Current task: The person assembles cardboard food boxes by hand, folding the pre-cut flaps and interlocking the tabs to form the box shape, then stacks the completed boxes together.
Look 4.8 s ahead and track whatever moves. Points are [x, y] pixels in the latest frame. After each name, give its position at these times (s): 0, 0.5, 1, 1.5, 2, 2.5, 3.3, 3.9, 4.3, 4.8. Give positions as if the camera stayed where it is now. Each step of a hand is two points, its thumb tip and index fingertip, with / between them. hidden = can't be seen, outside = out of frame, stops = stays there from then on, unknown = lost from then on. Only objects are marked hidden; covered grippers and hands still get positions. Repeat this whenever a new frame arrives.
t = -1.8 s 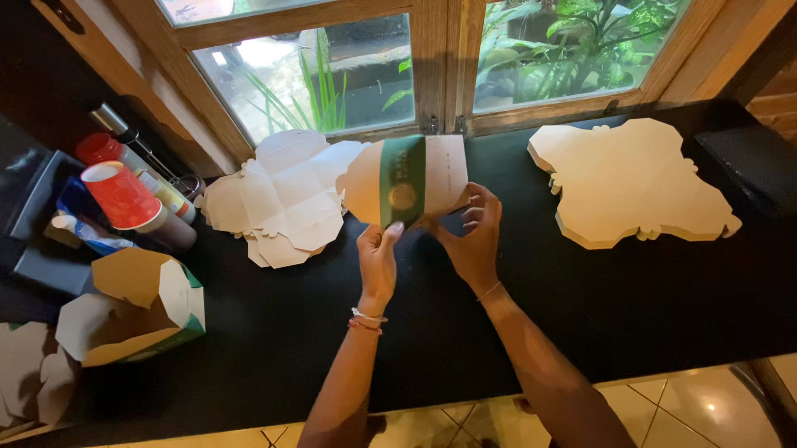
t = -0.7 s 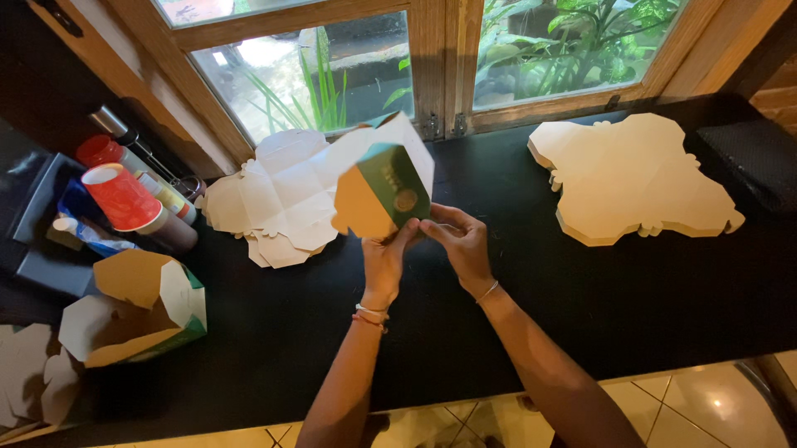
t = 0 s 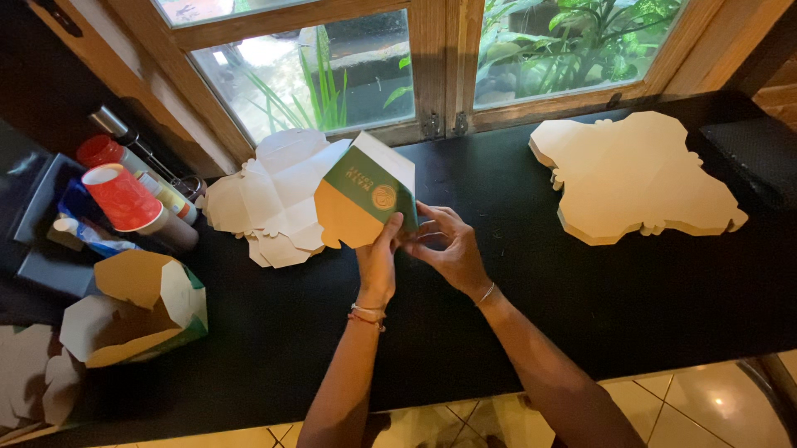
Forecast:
green and white cardboard food box: [367, 192] [387, 188] [403, 175] [402, 195] [407, 198] [400, 199] [404, 232] [405, 215] [385, 202] [390, 200]
left hand: [404, 211]/[379, 198] [432, 221]/[424, 217] [409, 215]/[405, 205] [403, 220]/[393, 213] [415, 223]/[412, 227] [466, 251]/[445, 234] [469, 277]/[450, 237] [461, 270]/[432, 273] [434, 236]/[424, 216] [423, 226]/[408, 206]
right hand: [403, 248]/[417, 203] [430, 215]/[433, 208] [451, 205]/[451, 203] [451, 200]/[456, 196] [455, 200]/[460, 196] [447, 212]/[456, 199] [462, 219]/[449, 213] [453, 211]/[452, 200] [431, 224]/[434, 209] [419, 222]/[449, 200]

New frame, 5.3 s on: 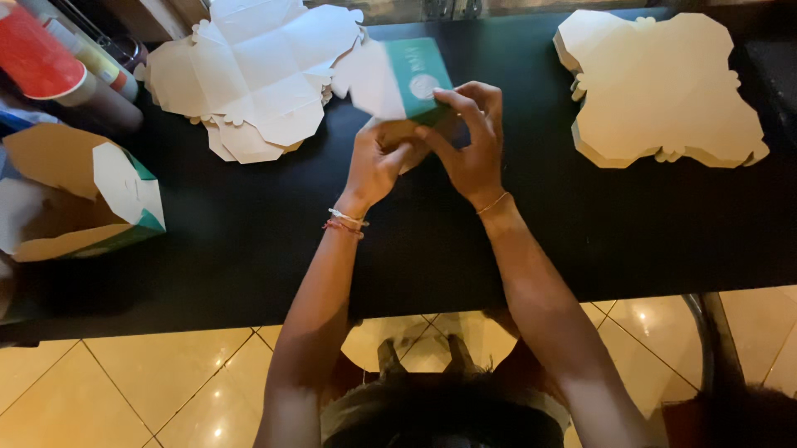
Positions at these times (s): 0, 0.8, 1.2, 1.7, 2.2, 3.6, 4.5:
green and white cardboard food box: [396, 90] [402, 84] [400, 80] [398, 83] [400, 85] [384, 99] [441, 74]
left hand: [419, 143]/[415, 151] [423, 128]/[418, 138] [408, 117]/[411, 114] [421, 126]/[418, 118] [416, 131]/[415, 113] [419, 139]/[422, 110] [401, 112]/[375, 75]
right hand: [422, 124]/[436, 94] [422, 125]/[465, 89] [427, 119]/[452, 100] [450, 112]/[476, 100] [432, 125]/[463, 113] [435, 118]/[431, 110] [446, 120]/[473, 78]

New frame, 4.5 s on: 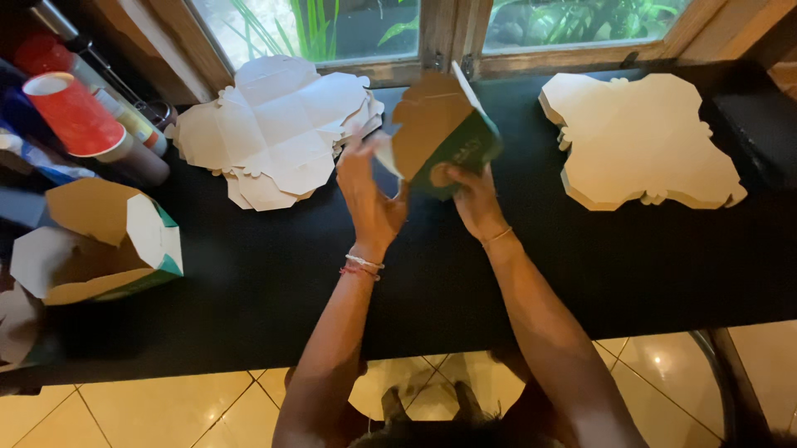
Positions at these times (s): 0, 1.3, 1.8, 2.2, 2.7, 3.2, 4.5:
green and white cardboard food box: [438, 131] [32, 230] [73, 227] [81, 225] stops
green and white die-cut cardboard box blank: [274, 121] [274, 121] [274, 121] [274, 121] [274, 121] [268, 121] [426, 124]
left hand: [403, 165]/[380, 135] [122, 227]/outside [141, 225]/[18, 251] [134, 222]/outside [342, 164]/[290, 151] [300, 150]/[300, 163] [444, 190]/[439, 182]
right hand: [444, 170]/[466, 133] [427, 180]/[436, 142] [421, 187]/[432, 149] [420, 188]/[425, 155] [432, 170]/[439, 151] [430, 175]/[432, 157] [428, 164]/[429, 187]

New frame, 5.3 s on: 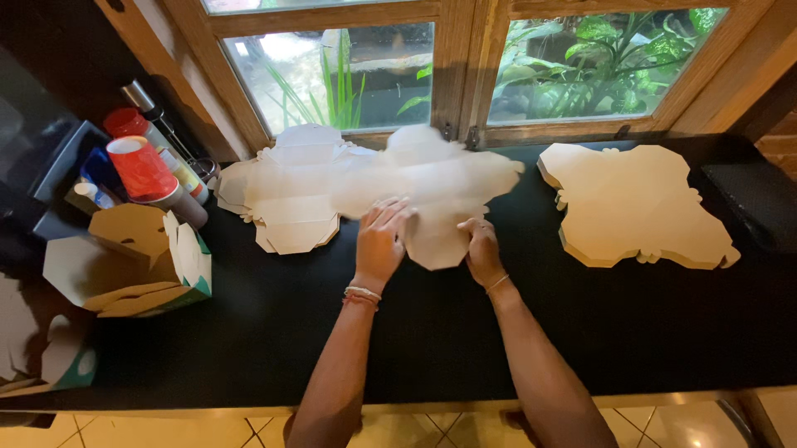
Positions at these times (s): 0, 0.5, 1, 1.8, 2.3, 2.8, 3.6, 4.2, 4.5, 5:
green and white die-cut cardboard box blank: [426, 189] [430, 198] [422, 201] [397, 164] [409, 138] [443, 170] [427, 136] [401, 186] stops
left hand: [399, 225]/[413, 210] [392, 223]/[405, 210] [381, 219]/[392, 205] [401, 212]/[392, 204] [402, 218]/[406, 214] [437, 244]/[432, 217] [418, 217]/[404, 196] [397, 237]/[412, 256] [424, 248]/[435, 237] [402, 233]/[424, 208]
right hand: [458, 223]/[467, 235] [465, 219]/[471, 230] [465, 224]/[470, 231] [424, 236]/[444, 196] [432, 228]/[434, 200] [441, 222]/[438, 206] [444, 220]/[455, 201] [472, 217]/[476, 196] [452, 223]/[464, 194] [441, 223]/[464, 191]

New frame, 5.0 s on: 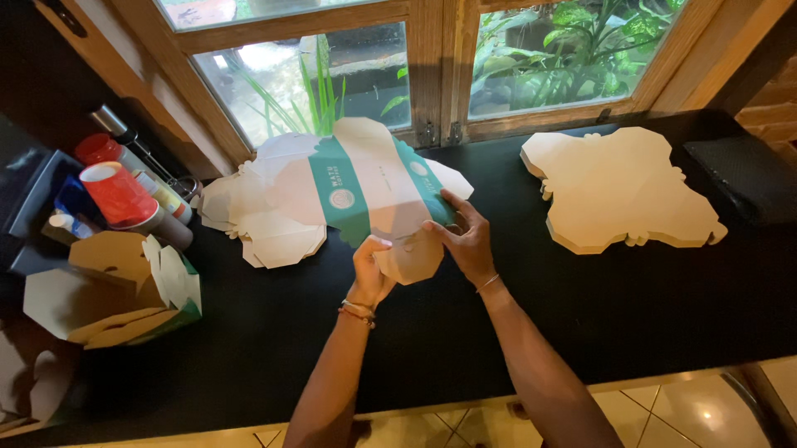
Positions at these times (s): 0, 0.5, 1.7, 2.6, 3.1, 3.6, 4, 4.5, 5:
green and white die-cut cardboard box blank: [376, 189] [373, 189] [369, 186] [380, 213] [368, 225] [359, 209] [383, 196] [373, 214] [384, 186]
left hand: [386, 237]/[407, 209] [383, 241]/[403, 212] [400, 230]/[388, 205] [467, 280]/[436, 240] [471, 272]/[437, 226] [461, 272]/[429, 216] [454, 273]/[430, 217] [472, 291]/[451, 250] [457, 275]/[439, 211]
right hand: [423, 224]/[444, 190] [420, 224]/[430, 202] [435, 217]/[440, 206] [442, 212]/[447, 202] [440, 223]/[428, 205] [432, 220]/[436, 203] [444, 213]/[443, 198] [443, 210]/[434, 201] [446, 210]/[452, 203]

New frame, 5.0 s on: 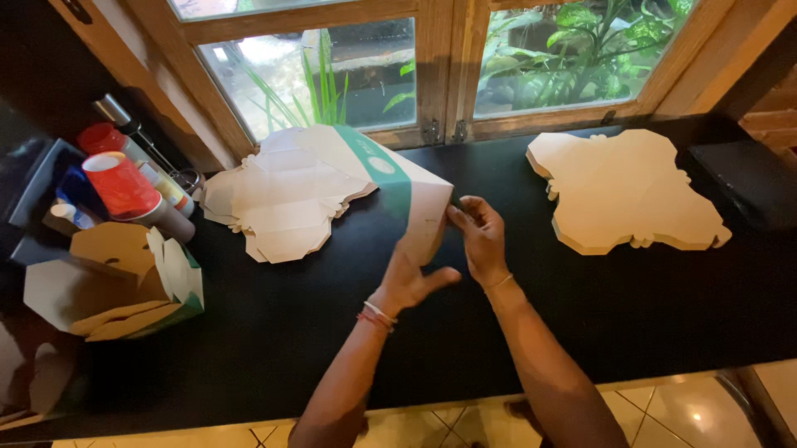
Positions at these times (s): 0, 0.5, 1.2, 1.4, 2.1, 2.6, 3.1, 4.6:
green and white die-cut cardboard box blank: [392, 184] [405, 171] [396, 161] [397, 158] [383, 174] [382, 169] [395, 166] [389, 195]
left hand: [466, 275]/[449, 210] [406, 213]/[385, 198] [421, 213]/[425, 208] [424, 214]/[428, 211] [402, 216]/[407, 209] [409, 222]/[413, 216] [423, 221]/[421, 211] [414, 236]/[401, 203]
right hand: [453, 210]/[459, 203] [475, 196]/[497, 192] [424, 226]/[437, 206] [425, 222]/[435, 206] [418, 234]/[435, 202] [429, 225]/[437, 205] [434, 218]/[442, 213] [451, 212]/[453, 204]

